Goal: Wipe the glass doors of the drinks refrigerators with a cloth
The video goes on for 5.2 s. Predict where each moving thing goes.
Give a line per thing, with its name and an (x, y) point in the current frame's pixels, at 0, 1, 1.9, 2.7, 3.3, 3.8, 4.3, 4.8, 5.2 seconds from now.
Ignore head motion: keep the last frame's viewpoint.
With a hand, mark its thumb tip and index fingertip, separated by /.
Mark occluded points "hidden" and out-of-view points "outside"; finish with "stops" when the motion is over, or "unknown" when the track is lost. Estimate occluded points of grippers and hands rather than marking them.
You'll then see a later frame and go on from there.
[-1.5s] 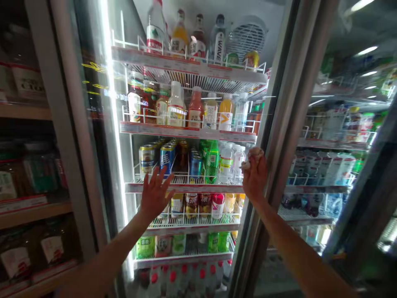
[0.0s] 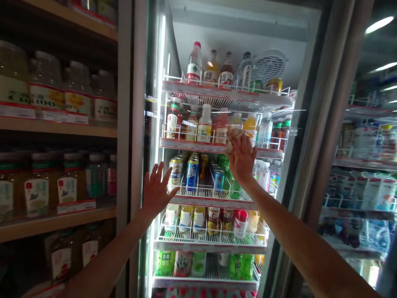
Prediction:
crumpled white cloth: (234, 140) (213, 148) (228, 158) (271, 117) (221, 122) (188, 134) (225, 111) (213, 161) (242, 182)
left hand: (178, 186)/(171, 167) (173, 177)/(170, 160) (195, 165)/(194, 148) (209, 147)/(202, 130) (190, 150)/(180, 134) (172, 152)/(162, 132) (178, 158)/(172, 138) (186, 170)/(181, 152) (192, 192)/(191, 173)
right hand: (225, 164)/(223, 149) (215, 166)/(207, 155) (244, 158)/(238, 146) (266, 130)/(265, 116) (228, 137)/(221, 121) (200, 136)/(190, 122) (220, 132)/(217, 116) (223, 171)/(215, 161) (249, 191)/(243, 181)

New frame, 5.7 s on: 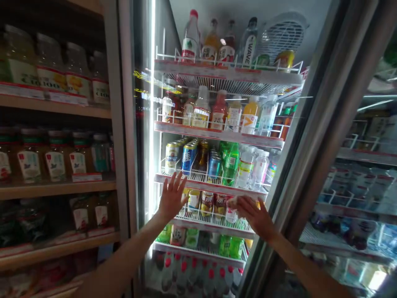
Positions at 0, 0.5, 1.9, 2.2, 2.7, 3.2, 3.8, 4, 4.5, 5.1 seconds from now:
crumpled white cloth: (234, 204) (235, 189) (177, 199) (172, 211) (194, 191) (241, 188) (259, 194) (268, 184) (258, 195) (259, 157)
left hand: (188, 192)/(187, 175) (190, 211)/(192, 193) (159, 201)/(157, 185) (159, 204)/(159, 188) (168, 208)/(170, 191) (193, 208)/(196, 192) (199, 202)/(204, 187) (201, 201)/(205, 185) (202, 191)/(204, 178) (196, 180)/(198, 167)
right hand: (248, 201)/(235, 194) (243, 199)/(235, 190) (184, 199)/(175, 191) (178, 208)/(171, 200) (201, 204)/(194, 195) (242, 203)/(237, 191) (263, 200)/(262, 187) (265, 197)/(271, 185) (258, 196)/(265, 184) (248, 173)/(254, 160)

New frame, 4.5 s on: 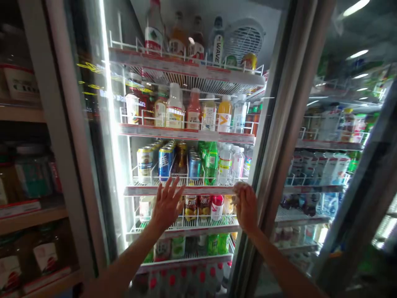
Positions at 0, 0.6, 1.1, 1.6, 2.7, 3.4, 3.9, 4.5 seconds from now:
crumpled white cloth: (239, 191) (238, 155) (217, 158) (209, 179) (314, 139) (375, 114) (375, 107) (344, 126)
left hand: (185, 198)/(186, 184) (177, 187)/(177, 173) (169, 187)/(169, 173) (191, 187)/(194, 172) (296, 139)/(315, 122) (308, 127)/(319, 109) stops
right hand: (240, 192)/(245, 180) (229, 172)/(234, 158) (216, 172)/(219, 159) (222, 184)/(219, 172) (311, 151)/(317, 138) (349, 122)/(361, 108) (362, 119)/(374, 105) (350, 132)/(351, 121)

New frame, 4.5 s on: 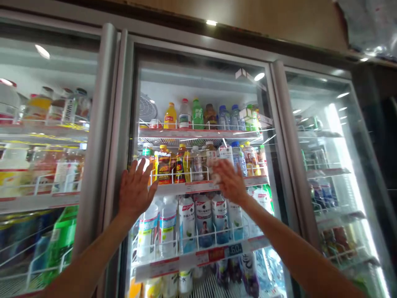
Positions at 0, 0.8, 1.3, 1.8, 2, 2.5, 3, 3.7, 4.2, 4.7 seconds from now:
crumpled white cloth: (215, 169) (244, 183) (245, 187) (226, 202) (246, 203) (257, 202) (225, 218) (247, 220) (283, 223) (264, 227)
left hand: (156, 180)/(152, 162) (156, 206)/(152, 187) (156, 208)/(152, 189) (156, 209)/(152, 189) (156, 209)/(152, 189) (156, 217)/(152, 197) (156, 217)/(152, 197) (154, 227)/(151, 207) (155, 232)/(151, 214) (154, 236)/(151, 217)
right hand: (224, 176)/(219, 163) (237, 193)/(239, 179) (235, 202)/(239, 186) (227, 216)/(224, 199) (242, 216)/(239, 201) (246, 214)/(253, 198) (227, 236)/(227, 215) (241, 236)/(240, 219) (266, 233)/(269, 217) unknown

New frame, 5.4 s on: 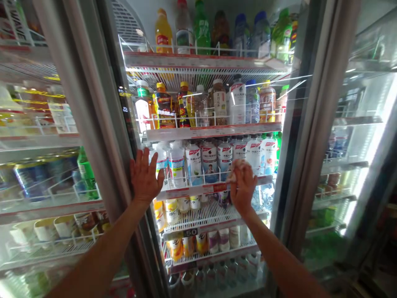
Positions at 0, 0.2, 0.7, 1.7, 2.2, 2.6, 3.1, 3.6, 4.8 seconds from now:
crumpled white cloth: (238, 170) (192, 204) (181, 200) (205, 134) (210, 136) (243, 119) (235, 90) (178, 90) (164, 138)
left hand: (163, 170)/(157, 153) (163, 170)/(157, 153) (161, 170)/(157, 155) (201, 144)/(211, 131) (199, 145)/(211, 133) (229, 124)/(241, 112) (242, 103)/(248, 94) (193, 110)/(187, 91) (174, 158)/(181, 143)
right hand: (224, 186)/(224, 174) (204, 206)/(195, 198) (190, 198)/(181, 193) (248, 128)/(260, 109) (261, 126)/(268, 109) (276, 122)/(285, 106) (279, 123)/(286, 108) (280, 125)/(286, 111) (276, 133)/(285, 120)

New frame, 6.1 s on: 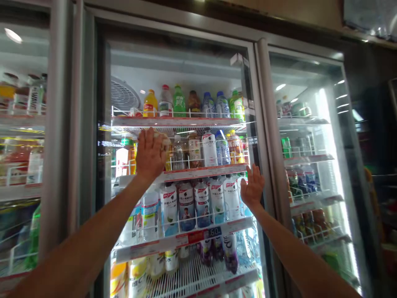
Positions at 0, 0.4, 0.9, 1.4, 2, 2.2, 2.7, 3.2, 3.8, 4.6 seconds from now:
crumpled white cloth: (161, 142) (197, 154) (212, 141) (212, 168) (193, 201) (168, 187) (171, 233) (171, 221) (173, 175) (176, 149)
left hand: (173, 157)/(177, 143) (199, 172)/(206, 159) (216, 160)/(222, 147) (210, 185)/(219, 174) (185, 212)/(198, 203) (166, 206)/(179, 193) (155, 228)/(172, 218) (159, 226)/(175, 216) (179, 198)/(186, 183) (181, 168)/(188, 154)
right hand: (243, 179)/(247, 167) (243, 180)/(247, 166) (248, 184)/(250, 170) (249, 184)/(251, 170) (249, 185)/(250, 170) (247, 183)/(251, 169) stops

